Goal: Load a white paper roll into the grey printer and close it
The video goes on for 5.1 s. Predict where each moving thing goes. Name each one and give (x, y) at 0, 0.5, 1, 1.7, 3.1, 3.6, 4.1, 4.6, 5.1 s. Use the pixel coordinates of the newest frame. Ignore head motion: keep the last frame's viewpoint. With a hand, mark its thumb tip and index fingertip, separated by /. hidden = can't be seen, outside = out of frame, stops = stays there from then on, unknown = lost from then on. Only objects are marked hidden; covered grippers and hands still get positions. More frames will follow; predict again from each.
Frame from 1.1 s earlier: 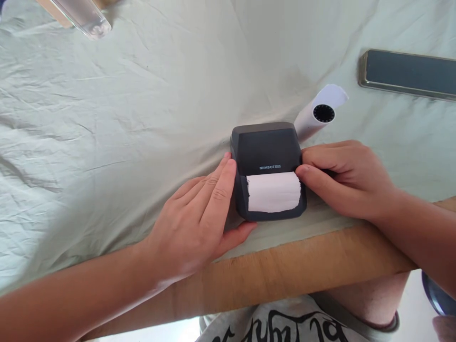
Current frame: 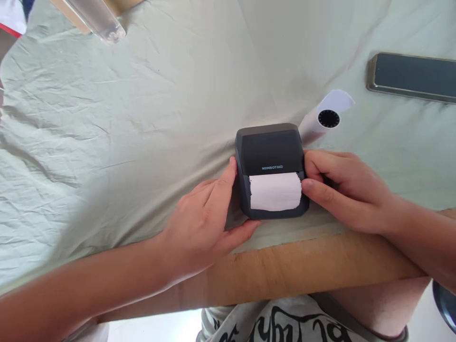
white paper roll with wide black core: (318, 123) (318, 123) (318, 123) (318, 123) (318, 123) (318, 123) (318, 123) (309, 133) (312, 132)
white paper roll with narrow core: (275, 191) (275, 191) (275, 191) (275, 191) hidden (429, 88) (353, 115) (366, 111) (366, 111)
left hand: (256, 216)/(252, 151) (250, 213)/(251, 154) (247, 212)/(246, 156) (247, 213)/(244, 157) (246, 212)/(245, 156) (250, 216)/(249, 153) (250, 212)/(250, 152) (246, 210)/(248, 153) (246, 210)/(246, 155)
right hand: (290, 179)/(325, 191) (289, 180)/(328, 189) (293, 170)/(332, 179) (298, 142)/(350, 138) unknown

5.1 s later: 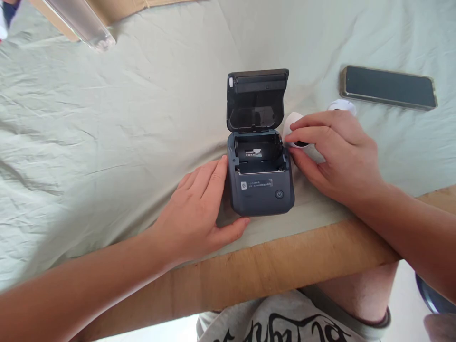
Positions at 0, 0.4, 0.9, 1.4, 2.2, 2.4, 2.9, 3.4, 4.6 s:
white paper roll with wide black core: (294, 133) (297, 135) (301, 150) (304, 155) (302, 156) (300, 155) (303, 157) stops
right hand: (296, 145)/(276, 146) (293, 146)/(286, 135) (297, 158)/(285, 149) (286, 171)/(287, 134) (289, 166)/(278, 146) (292, 170)/(278, 143) (285, 168)/(278, 142) (285, 168)/(283, 138) (288, 164)/(280, 153)

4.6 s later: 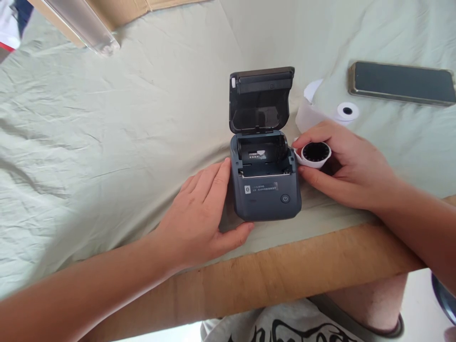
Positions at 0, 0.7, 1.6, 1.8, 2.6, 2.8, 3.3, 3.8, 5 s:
grey label printer: (265, 171) (264, 170) (268, 172) (267, 172) (264, 181) (264, 182) (262, 182) (262, 183) (258, 169)
white paper roll with wide black core: (312, 156) (331, 137) (284, 131) (287, 129) (276, 140) (274, 152) (266, 151) (273, 159) (269, 187)
left hand: (243, 217)/(240, 158) (242, 214)/(237, 159) (243, 214)/(240, 159) (242, 212)/(251, 174) (253, 216)/(256, 184) (252, 221)/(254, 188) (253, 223)/(257, 186) (256, 234)/(256, 182) (247, 210)/(245, 155)
right hand: (294, 165)/(285, 155) (310, 154)/(308, 108) (278, 147)/(269, 130) (289, 137)/(274, 126) (272, 155)/(279, 148) (274, 163)/(274, 155) (274, 160)/(269, 155) (267, 161)/(278, 158) (264, 179)/(275, 191)

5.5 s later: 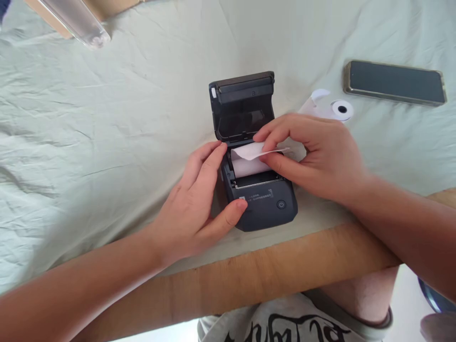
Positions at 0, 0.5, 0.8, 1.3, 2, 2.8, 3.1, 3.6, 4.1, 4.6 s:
white paper roll with wide black core: (255, 160) (254, 179) (257, 183) (261, 203) (258, 194) stops
left hand: (235, 200)/(230, 143) (241, 206)/(229, 146) (246, 213)/(224, 138) (250, 218)/(220, 138) (241, 215)/(244, 164) (245, 228)/(235, 155) (250, 225)/(236, 153) (250, 222)/(237, 160) (241, 215)/(229, 162) (242, 212)/(241, 158)
right hand: (262, 152)/(268, 164) (262, 206)/(267, 206) (268, 160)/(258, 145) unknown

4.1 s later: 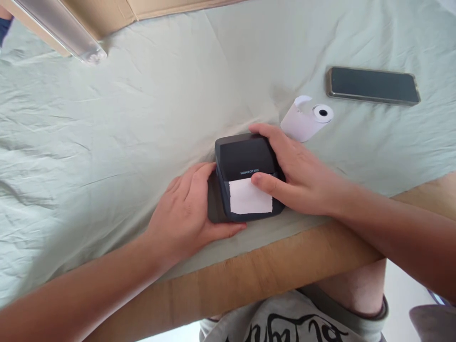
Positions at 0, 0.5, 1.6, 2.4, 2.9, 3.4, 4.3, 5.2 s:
white paper roll with wide black core: (249, 197) (249, 197) (249, 197) (249, 197) (249, 165) (261, 157) (286, 138) (288, 136)
white paper roll with narrow core: (311, 120) (311, 120) (311, 120) (311, 120) (311, 120) (311, 120) (311, 120) (319, 115)
left hand: (237, 216)/(223, 166) (238, 213)/(233, 162) (236, 212)/(229, 160) (240, 217)/(225, 157) (239, 217)/(221, 158) (243, 220)/(224, 158) (240, 214)/(228, 155) (240, 216)/(229, 156)
right hand: (246, 180)/(241, 133) (249, 188)/(236, 133) (253, 180)/(242, 127) (258, 135)/(257, 127) (253, 156)/(245, 153) unknown

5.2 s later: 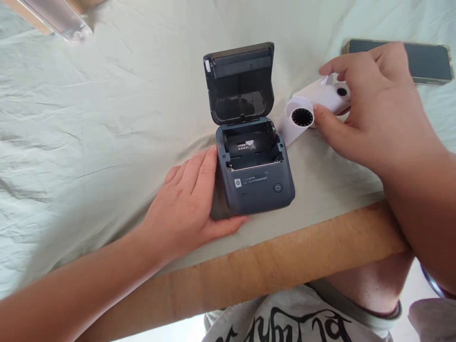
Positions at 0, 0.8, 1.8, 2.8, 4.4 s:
white paper roll with narrow core: (332, 96) (332, 97) (334, 102) (321, 103) (327, 83)
right hand: (304, 115)/(307, 73) (309, 119)/(310, 72) (309, 119)/(307, 77) (297, 126)/(296, 80) (294, 106)/(275, 89)

